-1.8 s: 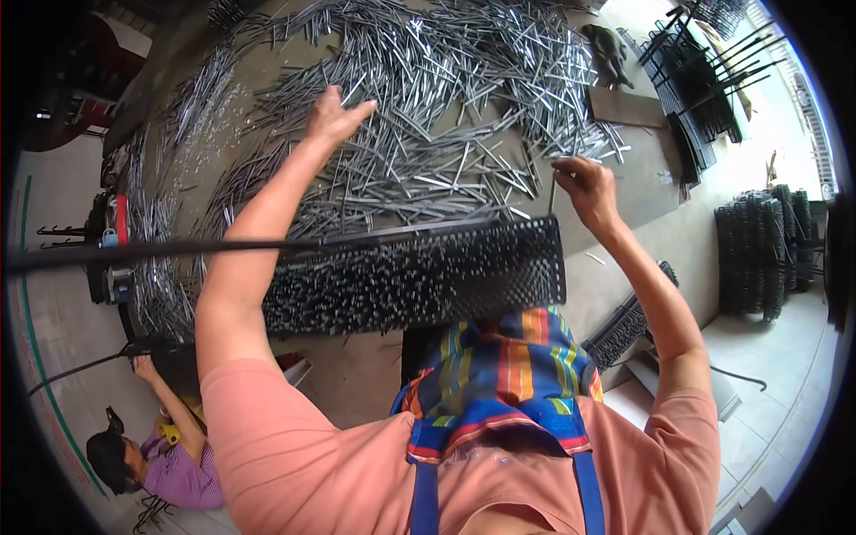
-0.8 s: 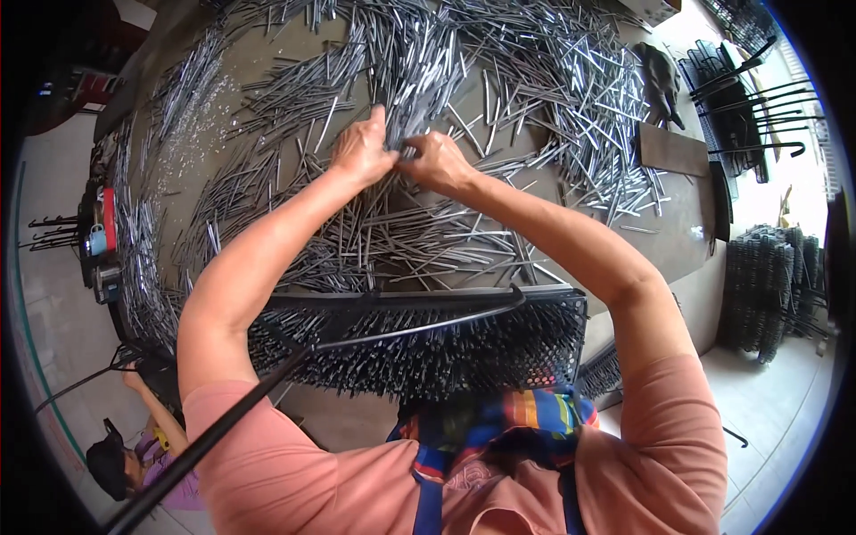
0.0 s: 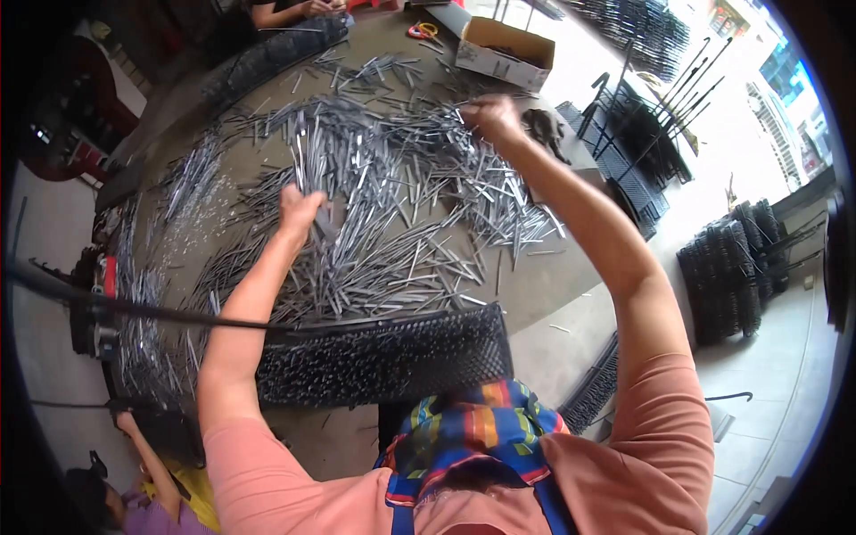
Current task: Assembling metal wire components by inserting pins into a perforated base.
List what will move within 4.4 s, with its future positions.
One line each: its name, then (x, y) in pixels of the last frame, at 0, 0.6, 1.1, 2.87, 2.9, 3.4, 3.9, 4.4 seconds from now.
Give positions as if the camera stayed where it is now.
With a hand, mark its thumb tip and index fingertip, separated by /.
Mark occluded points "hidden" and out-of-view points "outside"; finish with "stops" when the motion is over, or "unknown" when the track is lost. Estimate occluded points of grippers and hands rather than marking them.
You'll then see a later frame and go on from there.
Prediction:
bundle of metal pins: (308, 171) (324, 184) (329, 200) (460, 432) (458, 434) (450, 439) (460, 432) (439, 407)
left hand: (326, 194)/(323, 186) (335, 175)/(326, 173) (329, 180)/(329, 179) (477, 447)/(480, 428) (475, 448)/(479, 428) (464, 447)/(470, 432) (474, 453)/(479, 433) (457, 413)/(456, 401)
right hand: (465, 109)/(467, 114) (350, 174)/(339, 189) (352, 158)/(338, 180) (458, 383)/(442, 372) (458, 384)/(442, 374) (514, 342)/(505, 329) (459, 391)/(444, 375) (480, 390)/(473, 390)

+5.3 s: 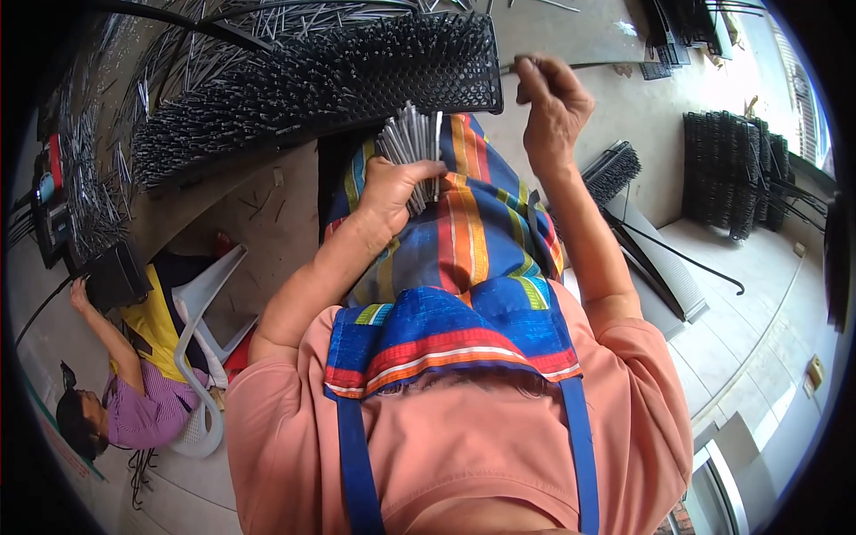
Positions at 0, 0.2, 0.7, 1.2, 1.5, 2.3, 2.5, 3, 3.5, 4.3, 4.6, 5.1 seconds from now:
bundle of metal pins: (412, 154) (417, 145) (424, 145) (409, 146) (420, 145) (436, 139) (414, 143) (414, 147) (417, 147) (377, 160) stops
single metal pin: (508, 67) (489, 45) (465, 46) hidden hidden hidden hidden hidden hidden hidden hidden hidden
single metal pin: hidden hidden hidden (480, 95) (494, 42) hidden hidden hidden hidden hidden hidden hidden
single metal pin: hidden hidden hidden hidden hidden (464, 125) (484, 105) (505, 55) (500, 50) hidden hidden hidden
left hand: (441, 163)/(439, 152) (444, 155)/(444, 142) (444, 159)/(446, 134) (440, 156)/(438, 137) (445, 153)/(444, 140) (459, 152)/(462, 131) (446, 155)/(446, 140) (440, 158)/(441, 145) (443, 161)/(444, 142) (404, 167)/(404, 151) stops
right hand: (517, 67)/(514, 63) (499, 49)/(497, 44) (474, 49)/(475, 39) (490, 78)/(491, 85) (500, 43)/(503, 39) (459, 110)/(461, 114) (504, 77)/(503, 78) (518, 45)/(523, 44) (507, 53)/(511, 46) (398, 56)/(400, 51) (389, 60)/(391, 51) (376, 65)/(378, 56)

